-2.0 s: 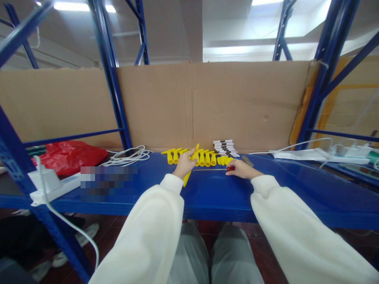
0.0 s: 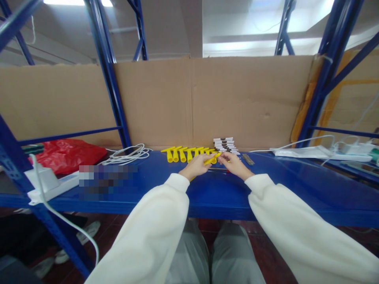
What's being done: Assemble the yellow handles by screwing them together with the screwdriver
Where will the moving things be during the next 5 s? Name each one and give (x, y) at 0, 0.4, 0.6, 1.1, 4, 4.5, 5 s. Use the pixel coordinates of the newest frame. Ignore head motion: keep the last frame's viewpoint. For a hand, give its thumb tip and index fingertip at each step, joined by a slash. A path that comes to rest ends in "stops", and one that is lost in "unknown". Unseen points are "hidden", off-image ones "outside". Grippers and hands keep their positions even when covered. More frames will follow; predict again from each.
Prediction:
yellow plastic scraper handle: (205, 163) (205, 162) (201, 162) (200, 162) (200, 156) (196, 159) (200, 162)
left hand: (211, 164)/(217, 155) (211, 164)/(216, 155) (208, 161)/(213, 150) (206, 158)/(209, 147) (203, 156)/(210, 145) (202, 159)/(213, 153) (206, 162)/(217, 159)
right hand: (216, 157)/(219, 161) (216, 157)/(219, 160) (219, 155)/(223, 158) (244, 162)/(243, 165) (237, 158)/(235, 164) unknown

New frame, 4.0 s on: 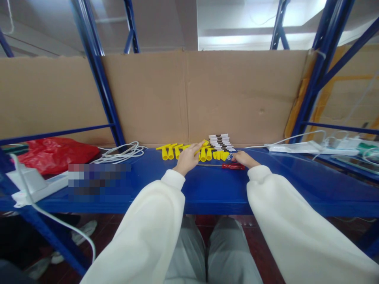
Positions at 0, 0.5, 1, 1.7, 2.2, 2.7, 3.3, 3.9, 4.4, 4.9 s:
flat metal scraper blade: hidden hidden (217, 155) (240, 151) (242, 155) (243, 155) (242, 155) (243, 155) (243, 155) hidden
left hand: (197, 153)/(204, 142) (196, 156)/(208, 150) (200, 159)/(212, 156) (201, 158)/(211, 154) (200, 158)/(211, 155) (201, 159)/(211, 155) (201, 159)/(212, 156) (205, 159)/(213, 158) (203, 159)/(211, 156) (203, 158)/(210, 155)

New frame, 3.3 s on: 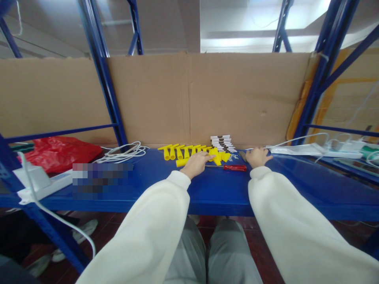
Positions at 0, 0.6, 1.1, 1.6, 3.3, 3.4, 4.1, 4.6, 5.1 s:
right hand: (247, 150)/(250, 149) (221, 155)/(211, 152) (223, 151)/(217, 149) (223, 150)/(225, 150) (222, 156)/(220, 156) (221, 156)/(219, 156) (226, 157)/(225, 156) (229, 159)/(223, 160) unknown

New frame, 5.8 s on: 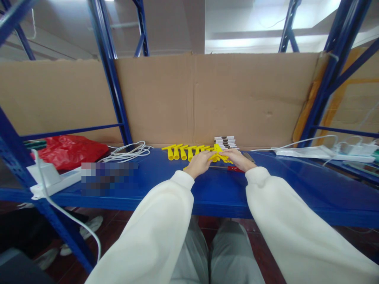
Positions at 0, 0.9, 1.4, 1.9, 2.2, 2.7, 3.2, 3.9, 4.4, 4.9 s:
yellow plastic scraper handle: (204, 159) (181, 137) (169, 149) (166, 151) (165, 151) (162, 154) stops
left hand: (209, 159)/(216, 153) (181, 142)/(174, 138) (167, 151)/(162, 148) unknown
right hand: (217, 153)/(218, 155) (240, 137)/(242, 142) (238, 140)/(240, 144) (236, 141)/(238, 145) (236, 143)/(237, 144) (235, 143)/(237, 144) (238, 145)/(239, 146) (238, 146)/(239, 146) (238, 145)/(240, 146) (241, 146)/(243, 146)

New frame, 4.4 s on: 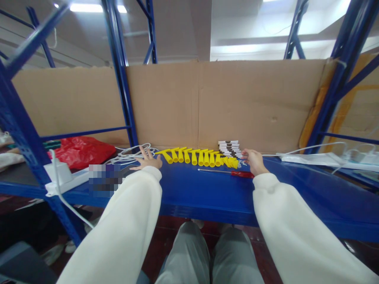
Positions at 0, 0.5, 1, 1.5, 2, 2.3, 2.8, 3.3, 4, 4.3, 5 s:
yellow plastic scraper handle: (166, 157) (166, 157) (166, 157) (167, 156) (171, 147) (177, 143) (181, 140) (177, 145) (183, 158) (186, 158) (188, 165)
red-handled screwdriver: (230, 173) (230, 173) (230, 173) (230, 173) (230, 173) (230, 173) (231, 173) (244, 172) (257, 172) stops
left hand: (159, 154)/(149, 147) (188, 150)/(190, 146) (181, 161)/(175, 158) (177, 159)/(175, 156) (170, 148)/(170, 149) (174, 144)/(174, 145) (185, 146)/(180, 143) (188, 150)/(180, 147) (186, 143)/(183, 146) (191, 146)/(188, 146) (203, 165)/(200, 160)
right hand: (242, 150)/(244, 151) (245, 151)/(247, 151) (245, 151)/(247, 151) (245, 152)/(246, 152) (245, 152)/(246, 152) (245, 151)/(245, 152) (227, 171)/(231, 172) (245, 173)/(246, 173) (253, 170)/(250, 166) (253, 167)/(250, 164) (253, 163)/(250, 163)

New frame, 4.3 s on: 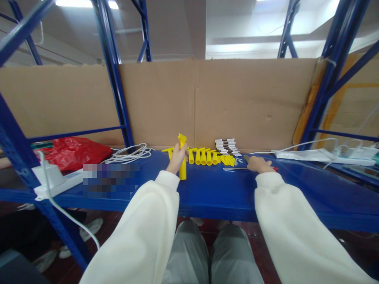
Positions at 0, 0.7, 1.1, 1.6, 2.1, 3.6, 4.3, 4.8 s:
yellow plastic scraper handle: (182, 157) (184, 164) (186, 165) stops
flat metal scraper blade: (247, 159) (247, 159) (254, 159) (250, 160) (249, 161) (203, 158) (207, 156) (208, 157)
left hand: (187, 145)/(185, 145) (200, 164)/(197, 158) (201, 163)/(198, 160) (203, 166)/(202, 161) (203, 166)/(202, 161) (202, 164)/(201, 159) stops
right hand: (249, 165)/(246, 162) (248, 161)/(246, 161) (255, 159)/(257, 159) (246, 156)/(254, 160) (245, 156)/(254, 160) (210, 162)/(212, 164) (211, 164)/(211, 167) (211, 166)/(212, 169)

